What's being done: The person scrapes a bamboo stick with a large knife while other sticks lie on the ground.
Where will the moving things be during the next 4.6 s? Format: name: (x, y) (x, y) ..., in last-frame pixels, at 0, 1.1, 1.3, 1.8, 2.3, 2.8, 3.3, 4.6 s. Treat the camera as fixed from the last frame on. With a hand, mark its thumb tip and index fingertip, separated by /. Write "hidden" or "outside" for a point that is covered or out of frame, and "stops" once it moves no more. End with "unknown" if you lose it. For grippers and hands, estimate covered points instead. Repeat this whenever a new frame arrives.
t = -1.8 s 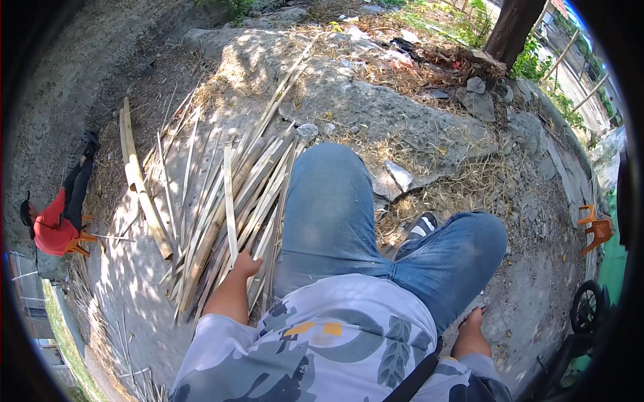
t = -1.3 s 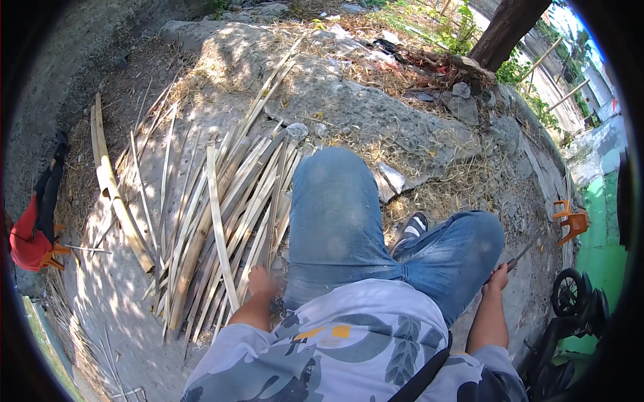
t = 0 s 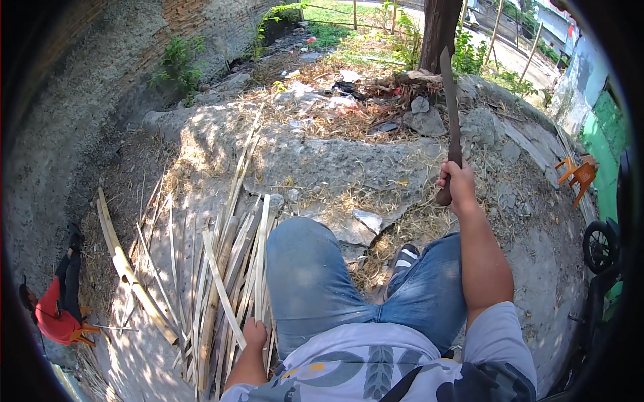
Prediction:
large machete knife: (453, 123) (328, 196) (346, 158) (354, 149) (362, 142) (338, 191) (330, 217) (355, 146)
long flat bamboo stick: (260, 263) (356, 172) (352, 157) (352, 165) (362, 167) stops
left hand: (259, 323)/(255, 318) (309, 243)/(308, 251) (305, 240)/(306, 248) (306, 242)/(306, 248) (312, 244)/(305, 251) (309, 246)/(300, 254) (311, 242)/(303, 246) (310, 257)/(303, 259)
right hand: (445, 164)/(446, 163) (390, 206)/(395, 195) (402, 196)/(408, 186) (408, 188)/(414, 180) (411, 188)/(415, 181) (399, 199)/(399, 189) (387, 208)/(386, 203) (414, 185)/(420, 179)

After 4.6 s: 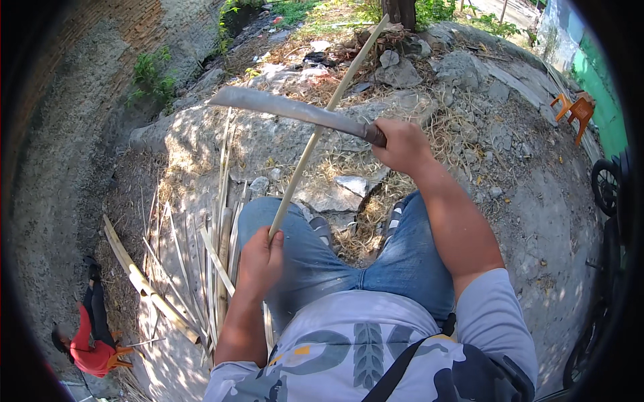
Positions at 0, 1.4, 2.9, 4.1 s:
large machete knife: (306, 113) (297, 182) (306, 126) (300, 133)
long flat bamboo stick: (316, 136) (316, 140) (325, 150) (316, 156)
left hand: (280, 233)/(276, 236) (280, 238)/(277, 240) (286, 254)/(287, 256) (271, 266)/(268, 267)
right hand: (379, 139)/(385, 131) (360, 169)/(360, 160) (376, 152)/(377, 143) (371, 154)/(373, 144)

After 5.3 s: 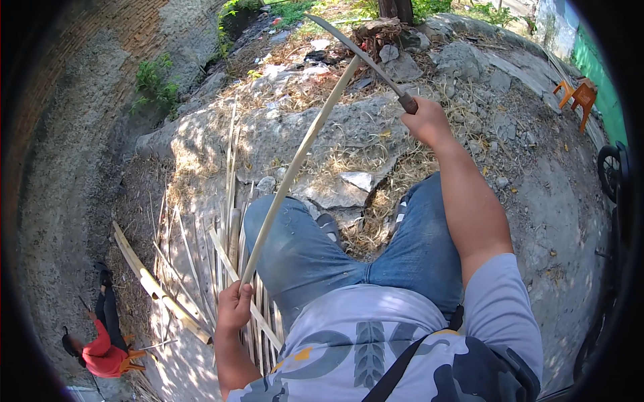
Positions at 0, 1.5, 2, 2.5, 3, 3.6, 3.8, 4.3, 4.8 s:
large machete knife: (366, 58) (336, 85) (303, 154) (301, 191) (301, 151) (319, 128) (354, 83) (306, 142) (301, 169)
long flat bamboo stick: (295, 166) (307, 166) (311, 168) (320, 166) (312, 164) (323, 168) (322, 168) (310, 158) (323, 165)
left hand: (249, 282)/(250, 292) (279, 278)/(268, 277) (294, 274)/(286, 272) (295, 270)/(287, 269) (282, 265)/(281, 268) (280, 269)/(278, 273) (279, 269)/(277, 273) (287, 265)/(282, 265) (294, 265)/(286, 264)
right hand: (405, 116)/(408, 111) (386, 133)/(388, 126) (370, 160)/(368, 151) (359, 166)/(358, 158) (369, 156)/(368, 147) (382, 149)/(382, 141) (394, 131)/(396, 125) (376, 152)/(375, 144) (368, 153)/(367, 144)

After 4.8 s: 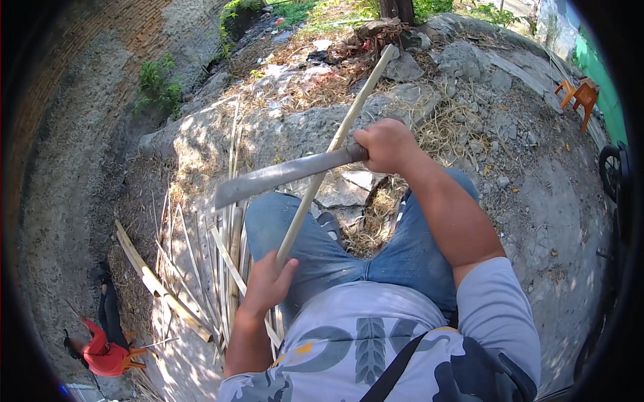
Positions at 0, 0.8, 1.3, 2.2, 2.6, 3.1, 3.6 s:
large machete knife: (302, 168) (340, 87) (312, 139) (330, 79) (385, 52) (384, 59) (317, 85)
long flat bamboo stick: (324, 164) (284, 168) (308, 179) (338, 162) (355, 162) (342, 182) (337, 186)
left hand: (295, 262)/(287, 262) (241, 272)/(240, 282) (252, 276)/(250, 285) (284, 273)/(282, 272) (290, 273)/(287, 273) unknown
right hand: (368, 152)/(367, 143) (387, 131)/(390, 123) (381, 144)/(380, 134) (361, 150)/(357, 146) (386, 138)/(377, 130) (388, 139)/(380, 130) (378, 156)/(369, 140)

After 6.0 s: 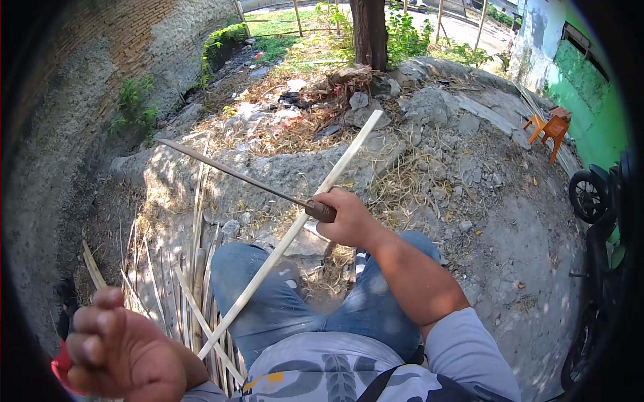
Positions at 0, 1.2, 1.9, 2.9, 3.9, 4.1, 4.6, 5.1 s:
large machete knife: (250, 181) (263, 203) (266, 228) (259, 202) (253, 233) (251, 189) (256, 207) (249, 249)
long flat bamboo stick: (292, 233) (285, 175) (293, 207) (260, 174) (279, 177) (279, 168) stops
right hand: (326, 224)/(319, 203) (325, 212)/(321, 198) (317, 213)/(315, 205) (322, 200)/(322, 191) (306, 210)/(304, 206) (320, 195)/(320, 187) (316, 199)/(315, 192) (303, 219)/(299, 212)

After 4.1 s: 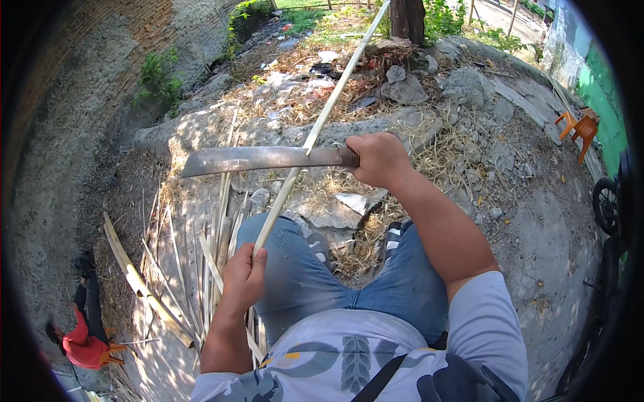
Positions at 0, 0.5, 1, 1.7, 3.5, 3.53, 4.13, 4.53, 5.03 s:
large machete knife: (282, 158) (287, 177) (279, 222) (285, 219) (304, 139) (303, 139) (283, 209) (306, 129) (294, 144)
long flat bamboo stick: (313, 136) (308, 137) (308, 138) (316, 138) (305, 167) (306, 165) (297, 154) (292, 169) (318, 171)
left hand: (265, 252)/(261, 255) (266, 256)/(268, 259) (271, 256)/(272, 259) (276, 258)/(277, 264) (247, 288)/(244, 294) (246, 288)/(243, 294) (253, 279)/(253, 286) (246, 294)/(245, 300) (260, 293)/(247, 284)
right hand: (356, 166)/(356, 158) (352, 169)/(351, 162) (338, 191)/(334, 183) (342, 189)/(339, 182) (372, 160)/(372, 151) (373, 159)/(372, 149) (343, 187)/(340, 179) (376, 149)/(376, 141) (368, 154)/(367, 144)

